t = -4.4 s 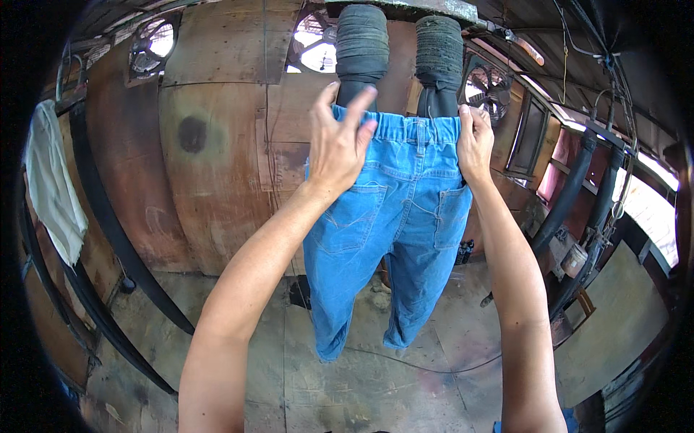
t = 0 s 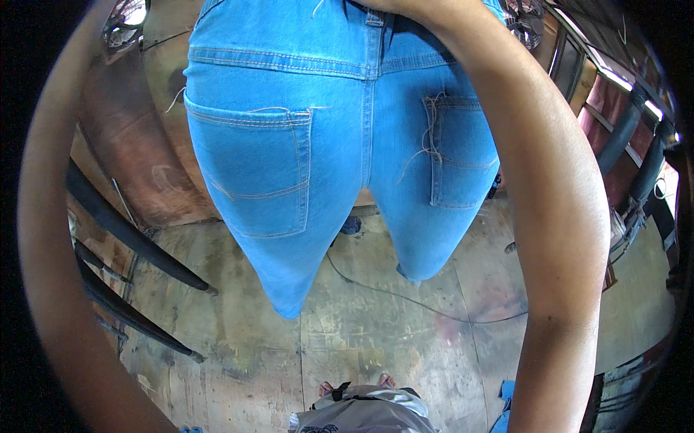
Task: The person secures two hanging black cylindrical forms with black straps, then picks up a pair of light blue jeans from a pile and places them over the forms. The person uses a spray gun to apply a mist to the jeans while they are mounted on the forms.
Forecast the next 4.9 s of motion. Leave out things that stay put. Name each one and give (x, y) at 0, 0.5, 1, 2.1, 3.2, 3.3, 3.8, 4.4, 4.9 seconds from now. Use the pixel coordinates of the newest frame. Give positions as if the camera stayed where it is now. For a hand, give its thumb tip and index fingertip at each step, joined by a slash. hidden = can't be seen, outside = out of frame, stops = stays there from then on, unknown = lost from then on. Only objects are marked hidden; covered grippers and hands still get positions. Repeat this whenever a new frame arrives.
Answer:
light blue jeans: (352, 152) (350, 153) (377, 139) (331, 198) (349, 193) (353, 182) (401, 156) (332, 195) (346, 186)
right hand: outside outside (386, 150)/(447, 70) (472, 228)/(497, 189) (468, 251)/(474, 229) (444, 279)/(447, 264) (366, 291)/(365, 287) (254, 197)/(242, 211) (329, 204)/(322, 211)

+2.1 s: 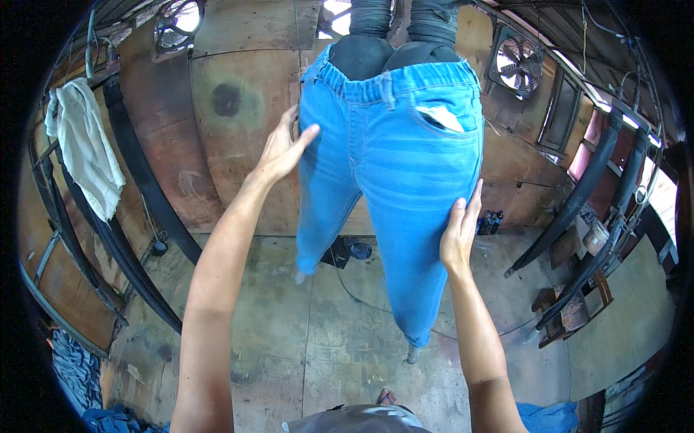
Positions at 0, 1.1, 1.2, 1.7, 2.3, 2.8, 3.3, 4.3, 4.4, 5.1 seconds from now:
light blue jeans: (380, 173) (384, 183) (384, 181) (415, 177) (365, 192) (374, 191) (380, 188) stops
black two-legged garment form: (396, 45) hidden hidden (471, 46) hidden hidden hidden hidden hidden (265, 44)
left hand: (317, 128)/(292, 106) (296, 190)/(289, 175) (289, 225)/(289, 221) (291, 325)/(301, 339) (275, 331)/(277, 333) (276, 317)/(279, 320) (319, 279)/(293, 250) (346, 403)/(347, 406) (368, 391)/(369, 395) (369, 402)/(365, 403)
right hand: (463, 200)/(480, 181) (465, 241)/(470, 229) (447, 270)/(450, 263) (382, 282)/(380, 283) (302, 192)/(287, 204) (357, 209)/(349, 217) (363, 245)/(352, 244) (603, 266)/(611, 263) (611, 243)/(620, 244) (617, 212)/(609, 219)

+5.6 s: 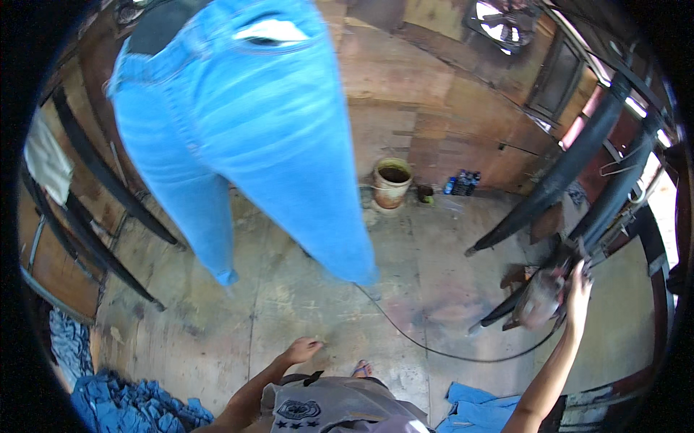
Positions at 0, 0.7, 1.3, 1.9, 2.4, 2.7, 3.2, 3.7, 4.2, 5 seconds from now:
light blue jeans: (244, 141) (244, 141) (244, 141) (244, 141) (273, 135) (259, 136) (264, 139) (283, 144) (289, 151) (282, 127)
spray gun with canister: (548, 287) (290, 348) (291, 346) (253, 335) (291, 333) (301, 315) (338, 340) (220, 301) (238, 326) (256, 365)
black two-legged garment form: (168, 22) hidden hidden hidden outside outside hidden hidden hidden outside
left hand: (320, 345)/(317, 347) (291, 387)/(299, 388) (302, 384)/(305, 389) (115, 95)/(111, 79) (162, 11)/outside (155, 19)/(180, 2) (158, 23)/outside (187, 23)/(206, 2) (205, 15)/outside (201, 30)/outside
right hand: (580, 260)/(566, 269) (284, 347)/(286, 348) (280, 343)/(303, 328) (237, 334)/(274, 325) (290, 312)/(316, 302) (293, 312)/(328, 291) (331, 315)/(348, 300) (212, 318)/(232, 289) (229, 313)/(243, 301) (250, 351)/(259, 344)

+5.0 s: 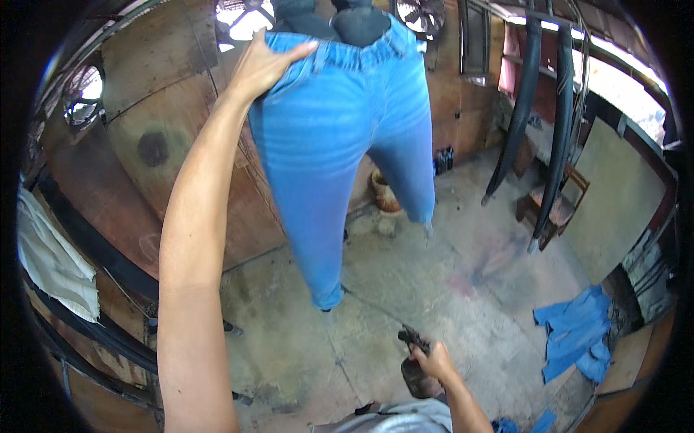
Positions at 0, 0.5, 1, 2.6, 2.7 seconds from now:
light blue jeans: (345, 146) (355, 141) (366, 160) (353, 152) (354, 152)
spray gun with canister: (419, 363) (487, 329) (491, 275) (487, 197) (490, 191)
black two-legged garment form: (331, 19) (309, 16) outside (312, 10) (314, 11)
left hand: (311, 50)/(259, 30) (254, 49)/(210, 36) (345, 56)/(297, 6) (276, 39)/(249, 41) (279, 39)/(250, 40)
right hand: (413, 348)/(413, 340) (485, 318)/(485, 301) (489, 260)/(483, 244) (491, 205)/(493, 173) (494, 199)/(497, 166)

